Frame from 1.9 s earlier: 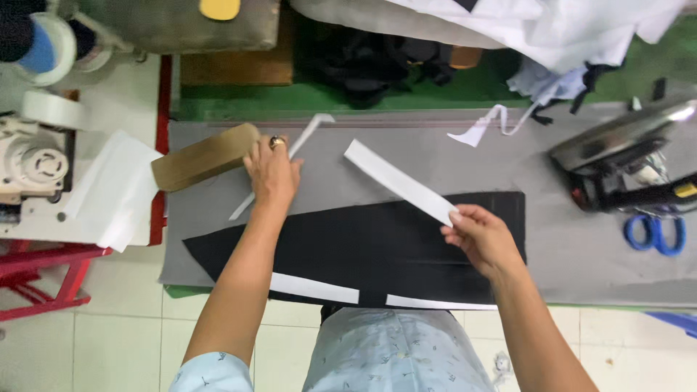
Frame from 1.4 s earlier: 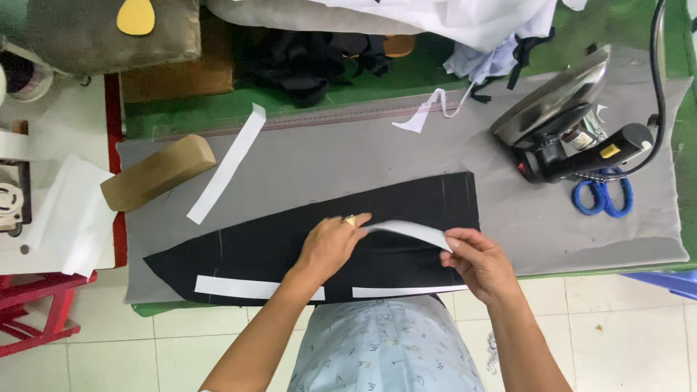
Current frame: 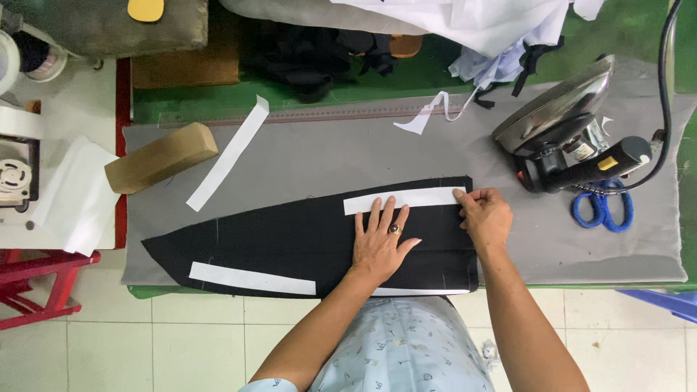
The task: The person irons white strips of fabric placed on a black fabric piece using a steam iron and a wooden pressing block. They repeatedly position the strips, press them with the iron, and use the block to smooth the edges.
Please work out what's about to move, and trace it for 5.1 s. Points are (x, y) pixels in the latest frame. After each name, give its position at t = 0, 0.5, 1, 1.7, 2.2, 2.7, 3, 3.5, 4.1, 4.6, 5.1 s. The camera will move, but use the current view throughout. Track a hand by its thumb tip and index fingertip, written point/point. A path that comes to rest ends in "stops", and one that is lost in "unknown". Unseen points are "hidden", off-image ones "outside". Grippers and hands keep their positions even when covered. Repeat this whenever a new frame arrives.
white fabric strip: (403, 198) (403, 199) (403, 199) (382, 199) stops
steam iron: (568, 133) (568, 133) (481, 219) (452, 207) stops
black fabric piece: (327, 242) (327, 242) (327, 242) (327, 242) (327, 242) (327, 242) (327, 242) (327, 242) (327, 242) (323, 247) (312, 250)
left hand: (419, 241)/(406, 206) (419, 237)/(405, 206) (411, 233)/(397, 208) (386, 239)/(368, 204) (384, 240)/(368, 205) (397, 241)/(384, 205) (390, 240)/(376, 204) (266, 221)/(230, 206) (133, 255)/(102, 275) (167, 260)/(151, 270) (340, 240)/(325, 210)
right hand: (457, 192)/(468, 199) (553, 176)/(595, 171) (468, 219)/(487, 205) (438, 211)/(449, 194) (439, 210)/(449, 195) (440, 210)/(451, 193) (437, 206)/(455, 199) stops

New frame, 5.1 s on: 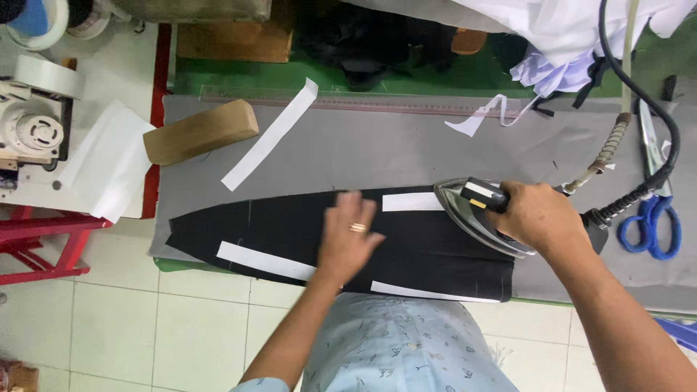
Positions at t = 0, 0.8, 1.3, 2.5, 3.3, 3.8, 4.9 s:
white fabric strip: (425, 201) (439, 202) (386, 205) hidden hidden hidden hidden
steam iron: (504, 216) (518, 206) (459, 202) (432, 200) stops
left hand: (376, 236)/(365, 203) (423, 245)/(411, 205) (383, 231)/(354, 200) (367, 228)/(335, 197) stops
right hand: (487, 209)/(505, 210) (510, 208)/(520, 190) (442, 217)/(450, 201) (408, 210)/(419, 201) stops

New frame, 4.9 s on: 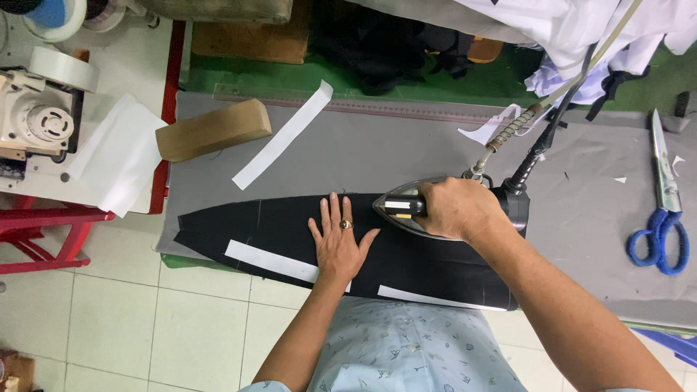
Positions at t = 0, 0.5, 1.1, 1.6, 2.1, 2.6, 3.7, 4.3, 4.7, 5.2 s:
right hand: (421, 213)/(431, 206) (424, 213)/(431, 207) (422, 215)/(431, 206) (421, 213)/(430, 205) (423, 217)/(431, 206) (422, 215)/(430, 206) (421, 216)/(430, 205) (421, 215)/(432, 207) (421, 215)/(431, 205) (403, 225)/(426, 205)

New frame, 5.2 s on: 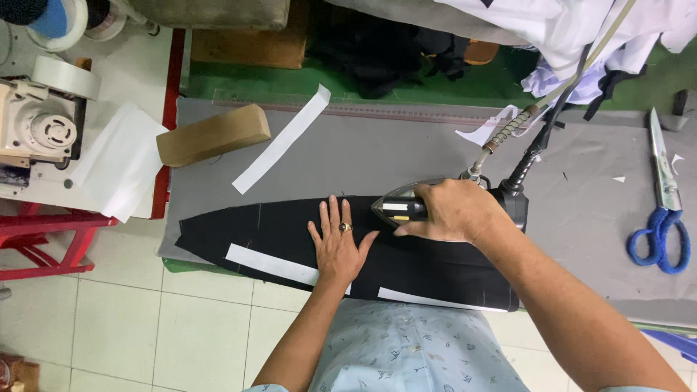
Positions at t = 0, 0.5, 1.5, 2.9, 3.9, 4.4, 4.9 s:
steam iron: (446, 210) (446, 209) (475, 222) (420, 226) (504, 222) stops
left hand: (376, 232)/(346, 202) (371, 230)/(344, 201) (368, 227)/(344, 199) (342, 218)/(319, 196) (365, 222)/(338, 193) (408, 230)/(386, 199) (415, 229)/(393, 201)
right hand: (402, 226)/(425, 207) (402, 223)/(427, 208) (463, 226)/(467, 214) (401, 225)/(404, 218) (484, 224)/(494, 209) stops

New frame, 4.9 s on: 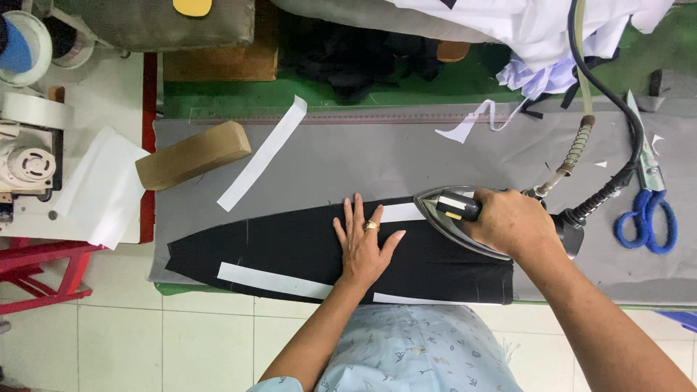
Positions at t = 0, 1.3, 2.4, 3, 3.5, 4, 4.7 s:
steam iron: (487, 221) (567, 228) (420, 221) (423, 215) (427, 216) (452, 223) (528, 221)
wooden pressing block: (193, 156) (193, 156) (193, 156) (195, 157) (293, 240) (299, 241) (360, 222)
left hand: (402, 234)/(379, 207) (394, 236)/(366, 202) (352, 232)/(328, 208) (225, 166)/(205, 118) (325, 253)/(326, 220) (333, 248)/(331, 214) (395, 241)/(403, 210)
right hand: (471, 227)/(476, 207) (569, 212)/(576, 209) (406, 232)/(413, 224) (404, 232)/(412, 219) (406, 233)/(413, 223) (429, 226)/(434, 227) (502, 226)/(506, 223)

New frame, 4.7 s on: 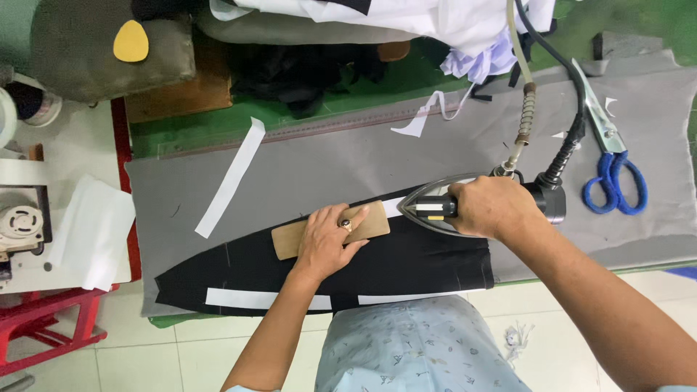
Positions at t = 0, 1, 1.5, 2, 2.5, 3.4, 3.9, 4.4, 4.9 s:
white fabric strip: (232, 179) (232, 179) (232, 179) (232, 179) (232, 179) (232, 179) (240, 175) (308, 232) (341, 246)
steam iron: (474, 205) (497, 199) (561, 133) (551, 135) (542, 126) stops
wooden pressing block: (330, 230) (365, 219) (432, 203) (358, 198) (326, 160) stops
black fabric piece: (338, 261) (338, 261) (338, 261) (338, 261) (338, 261) (408, 254) stops
left hand: (366, 243)/(369, 211) (401, 230)/(405, 198) (467, 219)/(476, 185) (396, 214)/(389, 193) (322, 206)/(311, 181) (319, 259)/(289, 235) (233, 202)/(211, 194) (342, 240)/(330, 237) (312, 242)/(311, 235)
right hand: (459, 213)/(464, 209) (480, 191)/(490, 175) (556, 143)/(566, 153) (554, 155)/(563, 161) (551, 151)/(572, 159) (558, 218)/(583, 210) (473, 233)/(480, 226) (364, 276)/(370, 251) (414, 245)/(414, 237)

